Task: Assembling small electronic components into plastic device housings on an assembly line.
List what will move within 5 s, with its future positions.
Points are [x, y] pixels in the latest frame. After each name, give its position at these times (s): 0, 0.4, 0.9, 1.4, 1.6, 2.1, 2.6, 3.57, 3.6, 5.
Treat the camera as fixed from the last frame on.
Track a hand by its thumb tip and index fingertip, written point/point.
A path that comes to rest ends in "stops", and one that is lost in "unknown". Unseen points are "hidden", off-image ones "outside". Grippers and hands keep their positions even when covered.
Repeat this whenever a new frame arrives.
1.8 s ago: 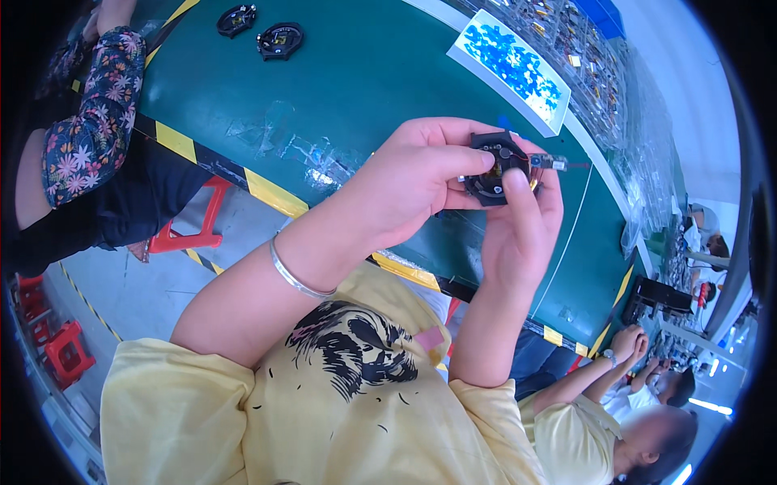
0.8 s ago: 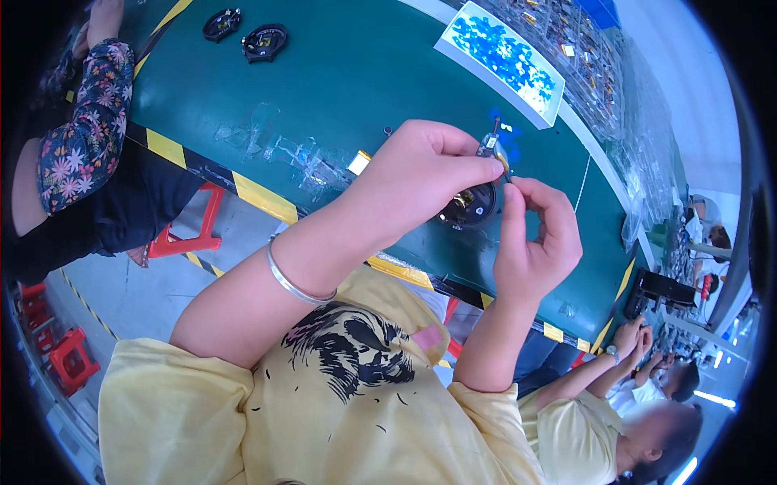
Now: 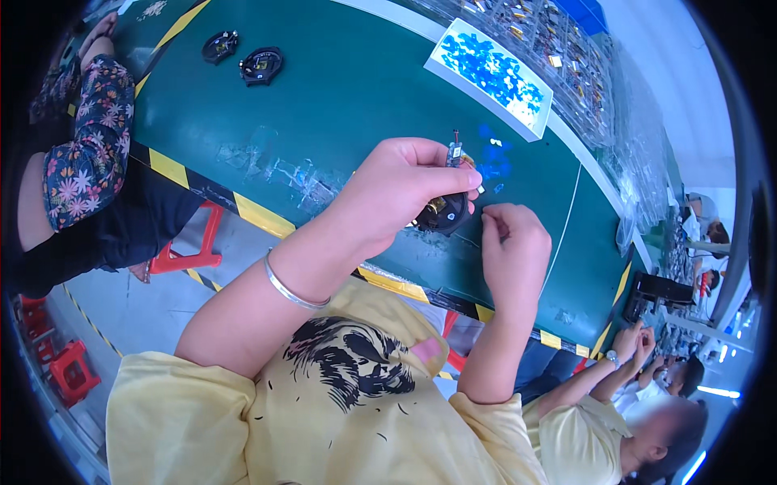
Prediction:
black round plastic housing: [442, 211] [438, 219] [490, 217] [516, 219] [522, 223] [515, 213] [550, 243] [584, 280] stops
small circuit board with wired battery: [455, 153] [455, 161] [522, 174] [567, 210] [574, 220] [563, 200] [585, 225] [593, 270] stops
small circuit board with wired battery: hidden hidden hidden hidden hidden hidden hidden [473, 198] [474, 197] [503, 196]
left hand: [476, 178]/[476, 176] [474, 181]/[472, 189] [491, 213]/[513, 199] [518, 226]/[539, 207] [523, 234]/[544, 220] [514, 220]/[535, 205] [480, 179]/[483, 160] [487, 177]/[483, 176] [489, 175]/[487, 174] [477, 211]/[486, 209]
right hand: [492, 217]/[493, 212] [475, 203]/[490, 188] [505, 217]/[517, 213] [528, 227]/[553, 221] [544, 233]/[538, 204] [543, 222]/[529, 184] [569, 239]/[563, 212] [473, 227]/[494, 196] [464, 222]/[486, 191] [507, 201]/[511, 195]

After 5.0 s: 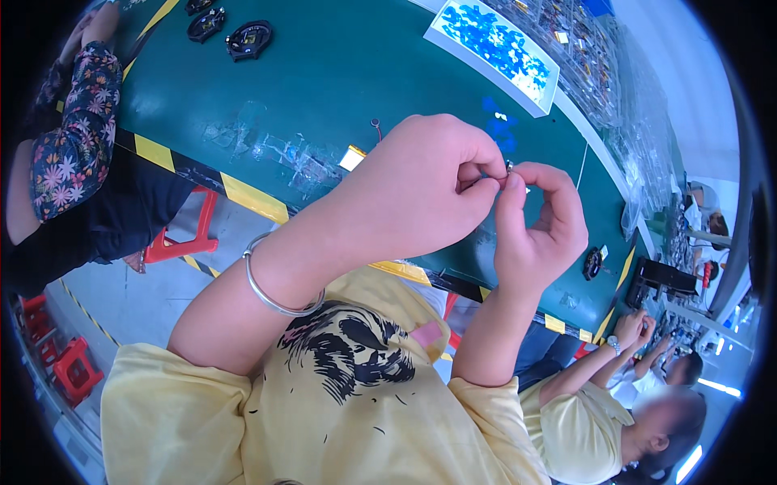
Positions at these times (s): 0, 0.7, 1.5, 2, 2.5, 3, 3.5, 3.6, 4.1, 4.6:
black round plastic housing: [249, 40] [249, 40] [450, 120] [498, 149] [489, 150] [502, 158] [519, 160] [510, 158] [505, 157] [499, 152]
small circuit board with wired battery: [511, 172] [506, 166] [526, 180] [538, 187] [527, 182] [547, 178] [557, 184] [556, 178] [562, 174] [553, 168]
left hand: [484, 187]/[492, 185] [458, 124]/[446, 108] [470, 130]/[459, 89] [490, 156]/[516, 138] [495, 147]/[511, 143] [504, 155]/[533, 140] [509, 159]/[547, 144] [510, 154]/[540, 135] [508, 160]/[530, 128] [500, 159]/[526, 125]
right hand: [515, 178]/[520, 171] [496, 173]/[506, 159] [497, 174]/[509, 164] [521, 160]/[532, 161] [508, 167]/[520, 165] [506, 163]/[515, 142] [532, 167]/[536, 145] [525, 165]/[526, 137] [522, 160]/[537, 133] [508, 153]/[529, 131]

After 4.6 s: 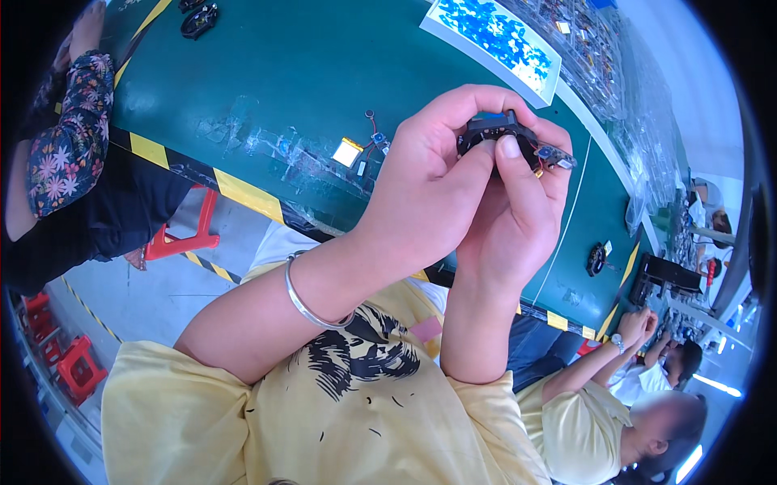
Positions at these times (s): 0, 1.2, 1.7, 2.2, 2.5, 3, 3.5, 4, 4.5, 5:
black round plastic housing: [498, 139] [469, 186] [443, 182] [442, 187] [469, 181] [501, 179] [503, 181] [491, 180] [571, 246] [578, 253]
small circuit board with wired battery: [555, 156] [485, 123] [470, 123] [470, 129] [511, 152] [539, 145] [551, 161] [541, 167] [580, 229] [584, 235]
small circuit board with wired battery: [443, 200] [443, 200] [443, 200] hidden hidden hidden hidden hidden [442, 206] [464, 196]
left hand: [500, 147]/[526, 112] [502, 147]/[504, 154] [485, 148]/[483, 147] [481, 152]/[477, 159] [477, 169]/[498, 158] [493, 185]/[512, 162] [504, 193]/[517, 172] [493, 183]/[511, 167] [430, 170]/[446, 160] [457, 185]/[447, 175]
right hand: [508, 141]/[529, 119] [507, 170]/[521, 167] [501, 175]/[497, 170] [486, 180]/[499, 167] [501, 188]/[514, 178] [511, 190]/[526, 182] [514, 190]/[535, 173] [515, 186]/[517, 168] [585, 246]/[585, 240] [520, 208]/[523, 194]

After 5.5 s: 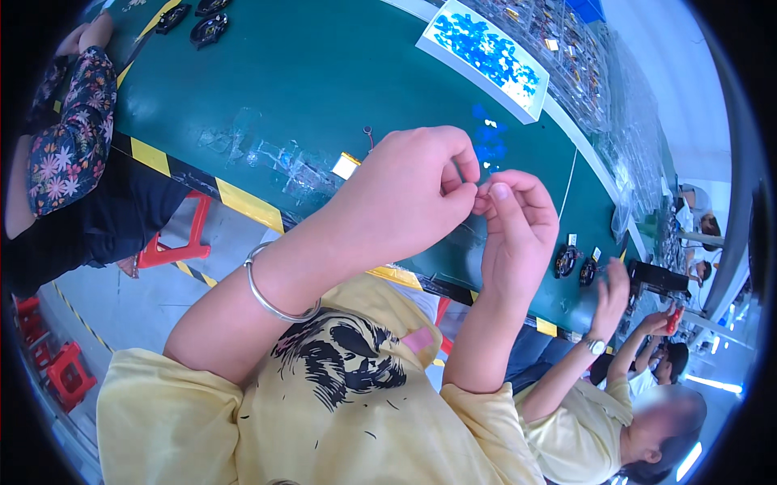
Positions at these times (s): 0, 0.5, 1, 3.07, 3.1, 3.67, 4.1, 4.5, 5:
black round plastic housing: [209, 29] [209, 29] [209, 29] [330, 46] [356, 61] [471, 175] [473, 177] [467, 170] [470, 168]
small circuit board with wired battery: [482, 194] [483, 171] [490, 192] [475, 161] [481, 163] [517, 197] [516, 192] [520, 197] [529, 194]
left hand: [469, 189]/[465, 188] [469, 190]/[463, 197] [471, 204]/[461, 205] [321, 54]/[315, 33] [349, 67]/[342, 44] [466, 184]/[486, 171] [466, 189]/[483, 178] [465, 179]/[482, 174] [467, 176]/[481, 177]
right hand: [493, 185]/[498, 174] [490, 178]/[492, 168] [490, 191]/[500, 189] [469, 172]/[479, 152] [473, 174]/[484, 152] [499, 201]/[530, 180] [497, 195]/[523, 174] [494, 204]/[528, 176] [502, 192]/[517, 187]

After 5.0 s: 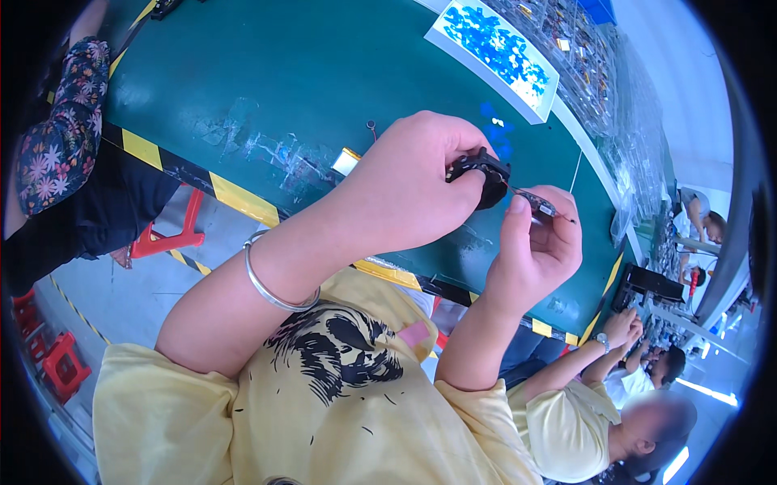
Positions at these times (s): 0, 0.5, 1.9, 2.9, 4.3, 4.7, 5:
black round plastic housing: [481, 178] [494, 172] [488, 165] [525, 179] [456, 183] stops
small circuit board with wired battery: [537, 204] [540, 205] [509, 190] [548, 202] [477, 145] [472, 139] [462, 138]
left hand: [473, 179]/[487, 181] [486, 176]/[508, 161] [483, 158]/[488, 160] [505, 182]/[525, 164] [479, 166]/[456, 188] [490, 156]/[491, 161] [482, 161]/[484, 159]
right hand: [508, 197]/[524, 194] [504, 191]/[525, 192] outside [523, 189]/[523, 168] [497, 195]/[511, 169] [495, 187]/[515, 167] [492, 190]/[500, 173]

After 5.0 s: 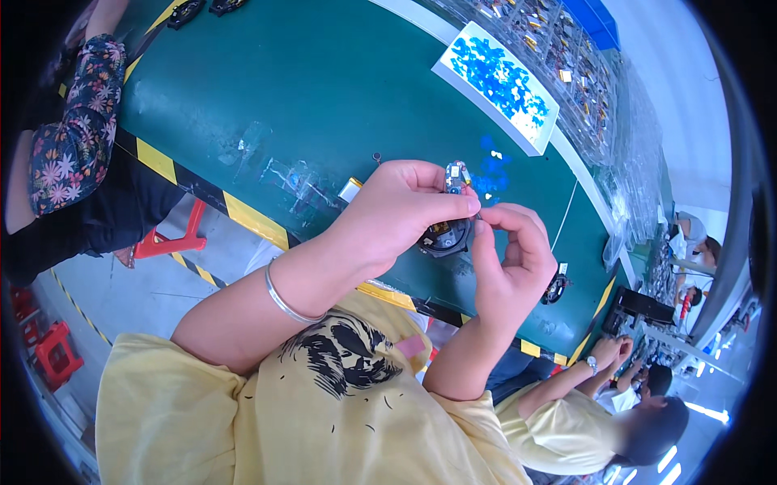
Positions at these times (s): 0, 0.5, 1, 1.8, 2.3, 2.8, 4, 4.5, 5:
black round plastic housing: [444, 233] [430, 229] [437, 237] [465, 219] [467, 220] [523, 236] [559, 275] stops
small circuit board with wired battery: [456, 177] [452, 174] [458, 180] [501, 196] [509, 206] [543, 217] [568, 258] stops
small circuit board with wired battery: [352, 189] [352, 189] [352, 189] [352, 189] [352, 189] hidden [417, 200] [462, 214] [471, 220]
left hand: [472, 202]/[475, 199] [471, 199]/[466, 200] [479, 202]/[479, 209] [465, 214]/[485, 198] [464, 221]/[493, 202] [428, 169]/[442, 145] [388, 190]/[380, 186] [449, 227]/[451, 225] [445, 227]/[449, 229]
right hand: [482, 226]/[490, 211] [478, 226]/[480, 223] [481, 227]/[491, 216] [480, 220]/[490, 213] [489, 219]/[495, 202] [540, 238]/[545, 230] [431, 212]/[437, 198] [475, 209]/[472, 194] [477, 216]/[477, 206]

